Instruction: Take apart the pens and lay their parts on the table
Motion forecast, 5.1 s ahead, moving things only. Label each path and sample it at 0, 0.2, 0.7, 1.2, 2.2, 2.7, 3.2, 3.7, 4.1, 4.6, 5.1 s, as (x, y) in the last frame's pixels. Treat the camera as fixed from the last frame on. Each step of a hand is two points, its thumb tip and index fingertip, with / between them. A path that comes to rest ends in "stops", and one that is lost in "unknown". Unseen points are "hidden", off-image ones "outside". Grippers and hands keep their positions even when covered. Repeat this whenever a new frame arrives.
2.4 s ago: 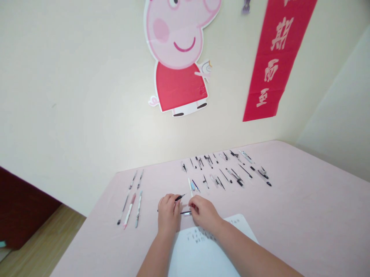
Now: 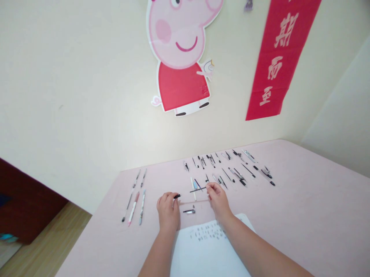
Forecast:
clear pen barrel with black grip: (172, 199) (172, 199) (174, 199) (182, 216) (188, 218) (188, 218) (188, 218) (188, 218) (188, 218) (186, 218) (181, 216)
black ink refill: hidden hidden (197, 191) (192, 201) (189, 205) (190, 205) (194, 205) (192, 206) (191, 206) (187, 206) hidden
left hand: (176, 200)/(179, 196) (175, 200)/(178, 196) (177, 200)/(181, 196) (188, 219)/(192, 220) (180, 216)/(186, 216) (184, 216)/(189, 217) (189, 213)/(193, 209) (187, 218)/(191, 207) (182, 217)/(187, 206) (178, 214)/(180, 203) (174, 211)/(174, 210)

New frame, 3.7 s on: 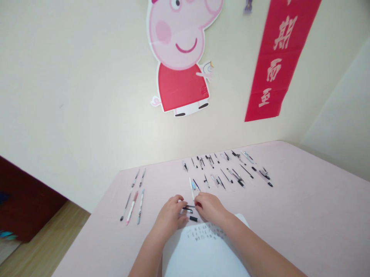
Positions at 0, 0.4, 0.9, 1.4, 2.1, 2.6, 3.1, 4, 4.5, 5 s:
clear pen barrel with black grip: (187, 217) (185, 218) (184, 217) (179, 215) (177, 208) (174, 204) (178, 207) (173, 184) (173, 172) (173, 162)
left hand: (185, 218)/(189, 207) (179, 217)/(185, 205) (176, 214)/(179, 203) (172, 210)/(172, 210) (170, 208)/(170, 210) stops
right hand: (198, 205)/(196, 207) (191, 216)/(192, 209) (189, 222)/(187, 208) (181, 219)/(181, 202) (184, 215)/(180, 210) (177, 209)/(176, 205) (188, 213)/(184, 206) (178, 194)/(174, 192) unknown

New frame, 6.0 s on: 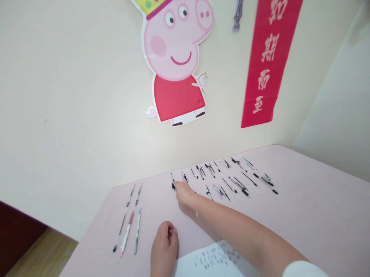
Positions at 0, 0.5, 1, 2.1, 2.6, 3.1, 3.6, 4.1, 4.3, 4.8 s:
white and light blue pen: (138, 231) (138, 231) (138, 231) (138, 231) (138, 231) (140, 219) (156, 219) (193, 233) (195, 239) (185, 247)
left hand: (174, 229)/(175, 232) (174, 229)/(175, 232) (174, 229)/(175, 232) (174, 231)/(175, 231) (146, 225)/(147, 222) (140, 220)/(139, 218) (153, 219)/(154, 215) (188, 234)/(196, 230) (195, 237)/(200, 236) (193, 237)/(198, 238)
right hand: (177, 192)/(173, 186) (168, 200)/(169, 189) (167, 196)/(169, 187) (201, 244)/(196, 245) (202, 243)/(197, 245) (202, 244)/(196, 245) (201, 243)/(196, 244) (204, 227)/(200, 218) (202, 226)/(198, 224) (201, 230)/(199, 234)

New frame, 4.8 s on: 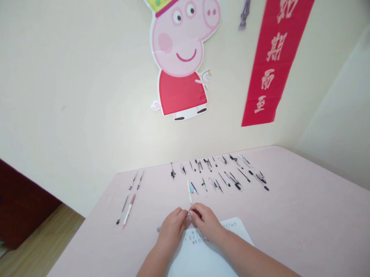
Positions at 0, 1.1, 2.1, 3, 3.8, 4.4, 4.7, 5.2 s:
left hand: (185, 218)/(189, 219) (181, 214)/(183, 214) (186, 217)/(189, 220) stops
right hand: (192, 212)/(190, 216) (196, 209)/(193, 209) (191, 216)/(189, 212) (193, 216)/(191, 217) stops

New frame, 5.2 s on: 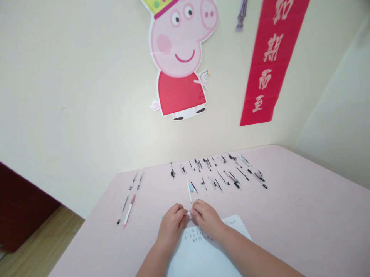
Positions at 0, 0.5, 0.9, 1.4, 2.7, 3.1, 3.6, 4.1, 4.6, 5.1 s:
white and light blue pen: (179, 215) (177, 214) (174, 212) (174, 212) (172, 211) (167, 211) (183, 220) (192, 221) (190, 221) (188, 220)
black ink refill: hidden hidden hidden hidden (191, 209) (199, 204) (196, 209) (197, 211) (192, 211) (190, 212)
left hand: (185, 216)/(189, 217) (184, 215)/(188, 215) (182, 212)/(185, 214) (181, 212)/(185, 212) (180, 212)/(184, 212) (174, 211)/(178, 211) (188, 219)/(196, 217) (193, 221)/(197, 216) (169, 210)/(170, 206) (169, 209)/(169, 205)
right hand: (192, 212)/(192, 216) (195, 214)/(192, 212) (198, 210)/(195, 208) (197, 209)/(197, 212) (197, 209)/(194, 210) (210, 202)/(207, 204) (205, 207)/(203, 210) (202, 209)/(200, 212) (199, 217)/(198, 212) (196, 222)/(191, 215)

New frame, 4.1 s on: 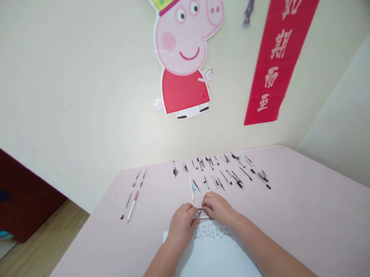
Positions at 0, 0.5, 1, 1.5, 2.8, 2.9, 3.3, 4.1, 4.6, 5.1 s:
white and light blue pen: (195, 219) (192, 219) (191, 218) (185, 212) (179, 188) (179, 189) (179, 192) stops
light blue pen cap: (198, 214) (198, 214) (194, 212) (187, 209) hidden hidden (182, 192) stops
black ink refill: (200, 209) (195, 209) (192, 210) (186, 207) hidden hidden (183, 193) stops
left hand: (195, 218)/(199, 214) (172, 207)/(173, 204) (171, 206)/(172, 202) (170, 206)/(171, 201) (171, 205)/(173, 203) (171, 206)/(173, 203) (180, 204)/(179, 192) (182, 198)/(181, 187) (180, 202)/(180, 191) (172, 207)/(173, 197)
right hand: (205, 207)/(202, 210) (201, 214)/(201, 210) (198, 220)/(193, 212) (192, 217)/(189, 213) (180, 192)/(180, 192) unknown

